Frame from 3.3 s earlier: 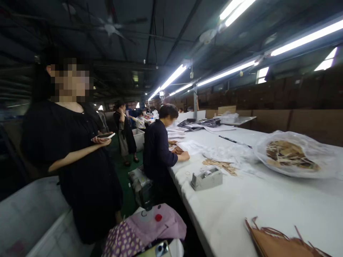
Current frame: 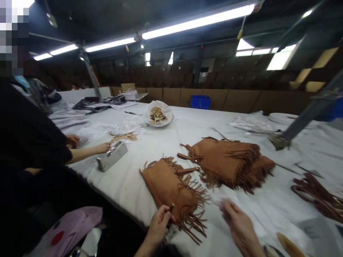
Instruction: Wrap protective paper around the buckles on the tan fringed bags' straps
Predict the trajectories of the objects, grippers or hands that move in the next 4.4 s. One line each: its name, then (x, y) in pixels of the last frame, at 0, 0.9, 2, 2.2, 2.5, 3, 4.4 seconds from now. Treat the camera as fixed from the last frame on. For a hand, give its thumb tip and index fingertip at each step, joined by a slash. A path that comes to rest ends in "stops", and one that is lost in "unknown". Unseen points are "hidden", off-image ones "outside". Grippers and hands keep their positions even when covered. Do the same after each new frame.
translucent white paper sleeve: hidden (175, 209) (186, 198) (185, 199) (183, 203) (192, 198) (190, 190)
left hand: (172, 210)/(172, 215) (174, 210)/(173, 213) (174, 211)/(176, 217) (174, 211)/(177, 217) (174, 211)/(175, 218) (178, 217)/(179, 206) (191, 204)/(190, 196)

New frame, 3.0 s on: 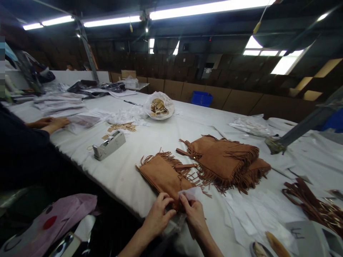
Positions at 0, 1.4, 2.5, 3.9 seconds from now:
tan fringed bag: (163, 178) (165, 178) (169, 179) (176, 185)
translucent white paper sleeve: (190, 194) (191, 187) (203, 194) (215, 193)
left hand: (174, 211)/(177, 200) (191, 202)/(190, 193) (193, 193)/(187, 198) (205, 201)/(205, 201)
right hand: (180, 194)/(179, 204) (191, 196)/(188, 204) (197, 195)/(194, 194) (208, 196)/(206, 200)

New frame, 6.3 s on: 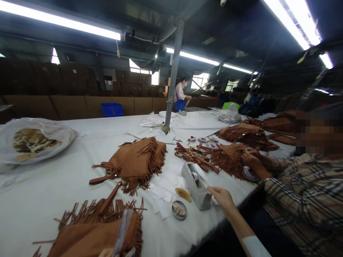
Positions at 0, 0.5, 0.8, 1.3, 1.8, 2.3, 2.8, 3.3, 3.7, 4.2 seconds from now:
tan fringed bag: hidden (86, 241) (78, 245) (69, 249) (68, 248) (62, 251) (58, 254) (62, 252) (56, 252) outside
translucent white paper sleeve: hidden (120, 221) (115, 221) (114, 223) (113, 223) (110, 219) (100, 223) (92, 226) (90, 227) (80, 234)
right hand: (206, 188)/(207, 193) (209, 199)/(209, 205) unknown

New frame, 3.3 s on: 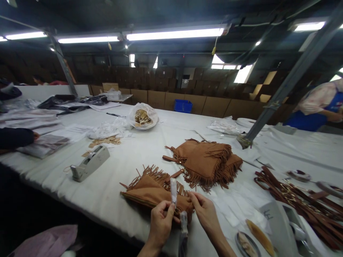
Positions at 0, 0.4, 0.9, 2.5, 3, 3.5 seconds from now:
tan fringed bag: (154, 193) (152, 191) (150, 190) (137, 144) stops
tan fringed bag: (207, 161) (207, 161) (207, 161) (207, 161) (203, 172) (192, 205)
translucent white paper sleeve: (174, 192) (173, 192) (171, 192) (133, 149) stops
left hand: (174, 203)/(176, 209) (172, 208)/(177, 214) (165, 202)/(160, 202) (171, 173)/(167, 167) (158, 203)/(157, 211) unknown
right hand: (188, 194)/(185, 198) (172, 203)/(172, 197) (165, 202)/(164, 185) unknown

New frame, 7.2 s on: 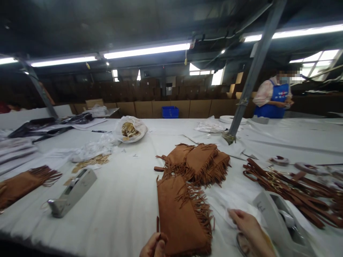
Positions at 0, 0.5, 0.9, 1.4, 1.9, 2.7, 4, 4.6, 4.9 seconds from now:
tan fringed bag: hidden (179, 211) (179, 211) (178, 211) (178, 209) (176, 207) (175, 205) stops
translucent white paper sleeve: (226, 214) (191, 228) (187, 235) (200, 233) (194, 229) (191, 226) (196, 200) (189, 197) (185, 202)
right hand: (229, 210)/(234, 215) (188, 236)/(189, 239) (186, 249)/outside (195, 230)/(195, 234) (188, 227)/(188, 233) (185, 225)/(185, 241) (177, 226)/(179, 233) (175, 226)/(174, 232) (172, 233)/(171, 234)

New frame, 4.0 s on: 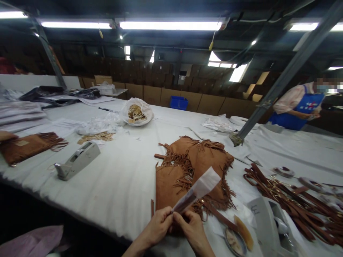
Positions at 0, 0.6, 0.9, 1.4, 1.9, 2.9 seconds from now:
translucent white paper sleeve: (196, 191) (190, 187) (185, 190) (183, 184) (177, 198) (181, 197)
left hand: (176, 213)/(175, 220) (167, 220)/(167, 228) (169, 222)/(170, 222) (165, 221)/(168, 222) (166, 221)/(164, 210) (171, 210)/(171, 215)
right hand: (174, 210)/(174, 216) (172, 209)/(170, 214) (168, 215)/(166, 214) (170, 208)/(168, 211) (167, 218)/(164, 216) (173, 212)/(171, 210)

